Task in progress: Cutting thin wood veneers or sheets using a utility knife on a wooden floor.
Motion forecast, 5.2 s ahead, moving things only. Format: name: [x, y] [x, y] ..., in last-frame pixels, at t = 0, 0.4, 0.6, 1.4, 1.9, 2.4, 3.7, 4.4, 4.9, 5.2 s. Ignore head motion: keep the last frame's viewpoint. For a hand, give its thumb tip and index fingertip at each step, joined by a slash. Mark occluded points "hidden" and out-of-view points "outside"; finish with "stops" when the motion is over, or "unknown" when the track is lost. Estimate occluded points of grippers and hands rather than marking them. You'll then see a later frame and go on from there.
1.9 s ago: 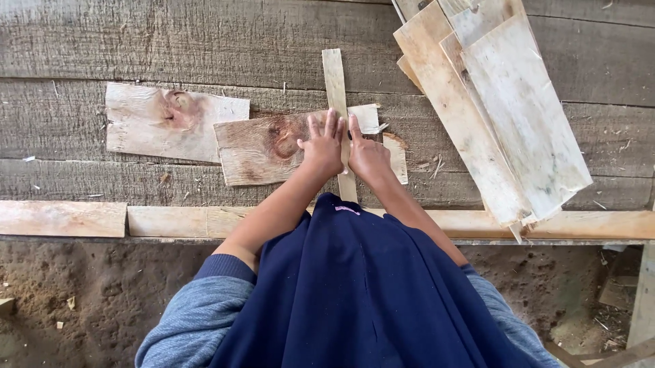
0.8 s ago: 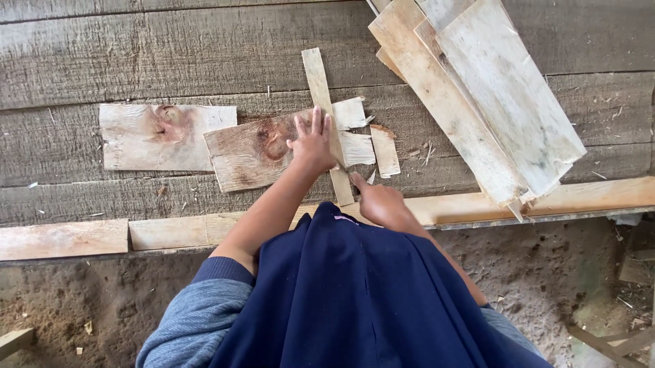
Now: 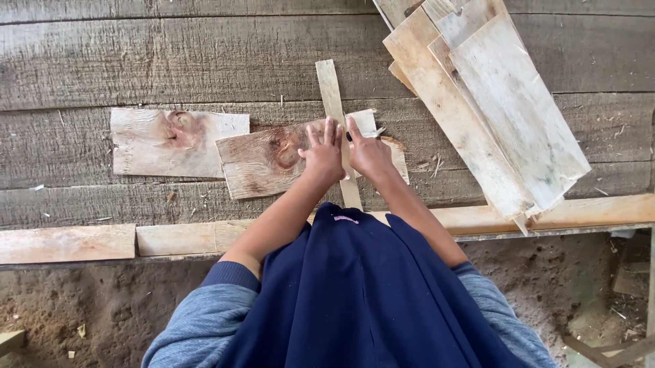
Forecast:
red utility knife: [350, 137] [350, 147] [352, 160] [366, 192] [419, 147] [419, 147] [428, 132] [361, 139] [369, 179] [375, 138]
brown veneer sheet with dark knot: [280, 159] [281, 160] [277, 153] [280, 149] [280, 146] [279, 147] [280, 144] [287, 149] stops
pale jagged veneer offcut: [368, 151] [368, 151] [368, 151] [368, 151] [368, 151] [364, 146] [401, 145] stops
left hand: [341, 173]/[339, 127] [339, 172]/[339, 126] [341, 170]/[335, 121] [345, 165]/[336, 116] [347, 164]/[336, 115] [346, 165]/[336, 115] [340, 154]/[338, 113] [352, 168]/[344, 118] stops
right hand: [352, 145]/[350, 118] [354, 156]/[350, 130] [359, 169]/[355, 145] [373, 200]/[366, 180] [383, 149]/[387, 142] [373, 148]/[379, 143] [423, 144]/[433, 130] [361, 145]/[363, 124] [371, 185]/[371, 168] [375, 145]/[378, 125]

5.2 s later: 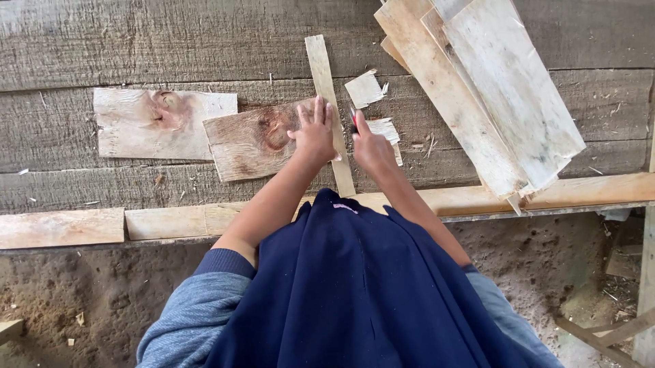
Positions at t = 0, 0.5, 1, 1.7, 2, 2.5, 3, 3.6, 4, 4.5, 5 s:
red utility knife: [355, 126] [347, 139] [354, 172] [379, 132] [373, 129] [376, 115] [400, 134] [387, 132] [383, 136] [328, 160] [334, 163]
narrow wooden straightedge strip: [331, 116] [331, 116] [330, 113] [370, 89] [383, 92] [384, 78] [384, 78] [383, 97] [374, 91] [321, 115] [318, 112]
brown veneer sheet with dark knot: [269, 139] [271, 140] [269, 137] [278, 131] [278, 135] [290, 118] [329, 82] [291, 131] [287, 137] [285, 140] [282, 141]
left hand: [339, 157]/[329, 106] [339, 158]/[330, 106] [339, 155]/[329, 104] [312, 126]/[299, 90] [306, 123]/[304, 104] [335, 124]/[338, 100] [321, 123]/[305, 120] [280, 104]/[287, 100] [295, 119]/[293, 93] [313, 142]/[318, 112] [328, 156]/[316, 114]
right hand: [356, 133]/[359, 112] [352, 144]/[352, 124] [357, 181]/[358, 162] [373, 145]/[386, 137] [374, 142]/[378, 134] [356, 120]/[365, 113] [384, 129]/[398, 127] [374, 144]/[390, 134] [374, 149]/[384, 141] [327, 169]/[336, 162] [329, 168]/[337, 164]

